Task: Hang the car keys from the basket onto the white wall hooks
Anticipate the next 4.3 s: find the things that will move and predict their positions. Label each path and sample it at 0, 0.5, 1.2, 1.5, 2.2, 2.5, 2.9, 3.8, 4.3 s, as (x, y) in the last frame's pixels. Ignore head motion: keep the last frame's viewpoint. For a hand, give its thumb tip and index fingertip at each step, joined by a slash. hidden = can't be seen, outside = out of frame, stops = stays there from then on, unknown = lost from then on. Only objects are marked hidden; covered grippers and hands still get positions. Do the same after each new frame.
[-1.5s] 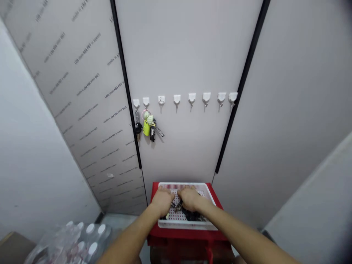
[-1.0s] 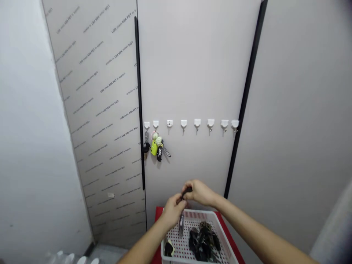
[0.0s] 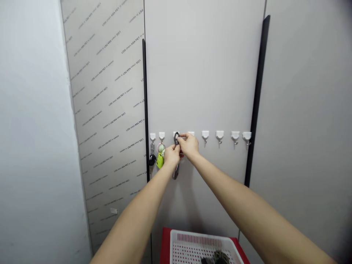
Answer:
black car fob with leather strap: (177, 154) (177, 159) (176, 164) stops
key ring bunch with brass charm: (220, 257) (220, 257) (220, 257) (220, 257) (220, 257) outside outside (202, 203) (192, 167)
left hand: (180, 146)/(181, 151) (182, 160)/(183, 158) (184, 194)/(186, 185) outside/(219, 257) (190, 257)/(194, 257) (192, 262)/(196, 250) outside (200, 201)/(198, 190) (193, 168)/(191, 166)
right hand: (178, 137)/(178, 136) (180, 152)/(178, 149) (223, 254)/(212, 249) unknown

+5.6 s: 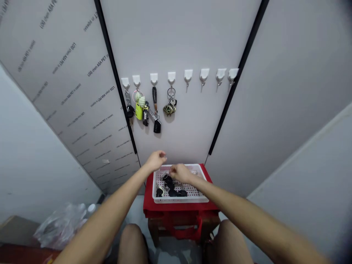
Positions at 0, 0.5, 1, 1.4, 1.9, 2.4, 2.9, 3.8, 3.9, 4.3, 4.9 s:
bunch of black and silver keys: (169, 181) (165, 179) (169, 171) (172, 162) (175, 158) (172, 149) (183, 114) (187, 96) stops
left hand: (166, 158)/(166, 155) (160, 173)/(164, 171) (168, 175)/(173, 165) (172, 165)/(174, 158) (173, 154)/(172, 150) (172, 147)/(173, 149) (176, 129)/(176, 122) (178, 124)/(180, 115) (173, 140)/(176, 133) (157, 177)/(161, 172) (155, 175)/(160, 171)
right hand: (171, 175)/(170, 175) (165, 183)/(168, 181) (171, 167)/(171, 171) (176, 159)/(172, 162) (176, 152)/(176, 157) (176, 148)/(175, 151) (186, 110)/(184, 113) unknown

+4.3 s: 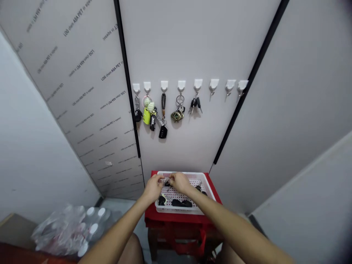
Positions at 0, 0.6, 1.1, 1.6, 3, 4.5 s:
black key with silver clasp: (167, 183) (164, 181) (176, 170) (185, 157) (209, 108) (209, 108)
bunch of black-headed keys: (181, 203) (181, 203) (181, 203) (181, 203) (181, 203) (184, 172)
left hand: (161, 184)/(165, 179) (159, 182)/(164, 178) (179, 174)/(181, 169) (177, 166)/(182, 161) (194, 150)/(195, 143) (181, 173)/(181, 171)
right hand: (171, 181)/(169, 180) (168, 185)/(166, 184) (177, 164)/(179, 165) (189, 149)/(191, 153) unknown

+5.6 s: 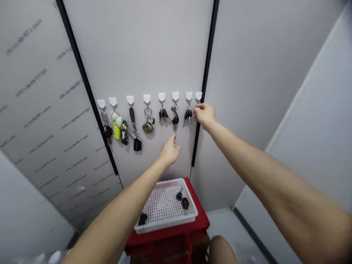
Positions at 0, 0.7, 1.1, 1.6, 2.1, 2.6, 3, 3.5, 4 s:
black and dark red keys: (183, 201) (178, 198) (179, 169) (202, 109) (197, 113) stops
left hand: (179, 148)/(176, 136) (159, 197)/(160, 191) (180, 172)/(181, 165) (187, 165)/(186, 160) (176, 169)/(175, 165) (136, 147)/(124, 131) (137, 137)/(116, 111) (113, 130)/(100, 122) (121, 123)/(98, 117)
right hand: (194, 110)/(192, 109) (178, 196)/(178, 198) (180, 163)/(180, 164) (203, 102)/(204, 103) (203, 107)/(202, 107) (152, 155)/(153, 131) (148, 141)/(157, 109) (131, 129)/(131, 125) (129, 123)/(131, 125)

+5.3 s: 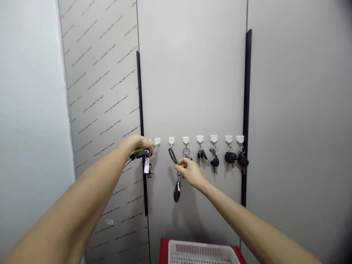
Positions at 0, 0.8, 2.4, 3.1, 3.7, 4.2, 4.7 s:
black key with metal clip: (141, 153) (135, 150) hidden (190, 258) stops
keys with neon green charm: (147, 154) (148, 150) hidden outside stops
black car fob with leather strap: (178, 175) (162, 159) outside stops
key ring bunch with brass charm: (187, 157) (187, 157) (187, 157) (189, 163) (186, 150) (192, 259) hidden
bunch of black and silver keys: (201, 155) (201, 155) (201, 155) (201, 151) (203, 205) outside hidden
right hand: (175, 165)/(176, 166) (161, 149)/(155, 146) (214, 253)/(209, 255) (205, 152)/(204, 153) (210, 204)/(208, 208) (226, 263)/(220, 263) (234, 161)/(239, 156)

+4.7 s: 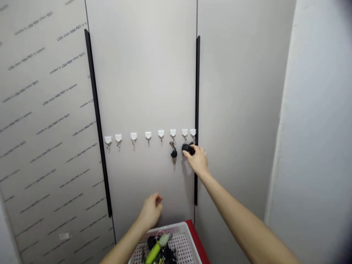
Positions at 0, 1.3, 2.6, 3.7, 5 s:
bunch of black-headed keys: (186, 149) (181, 162) hidden hidden hidden
black and dark red keys: (193, 149) (189, 166) hidden hidden hidden
left hand: (159, 207)/(162, 203) (171, 159)/(173, 160) (136, 179)/(142, 201) (132, 183)/(137, 209) (139, 258)/(141, 261)
right hand: (185, 151)/(191, 146) (184, 165)/(184, 165) (163, 176)/(163, 200) (153, 181)/(154, 204) outside

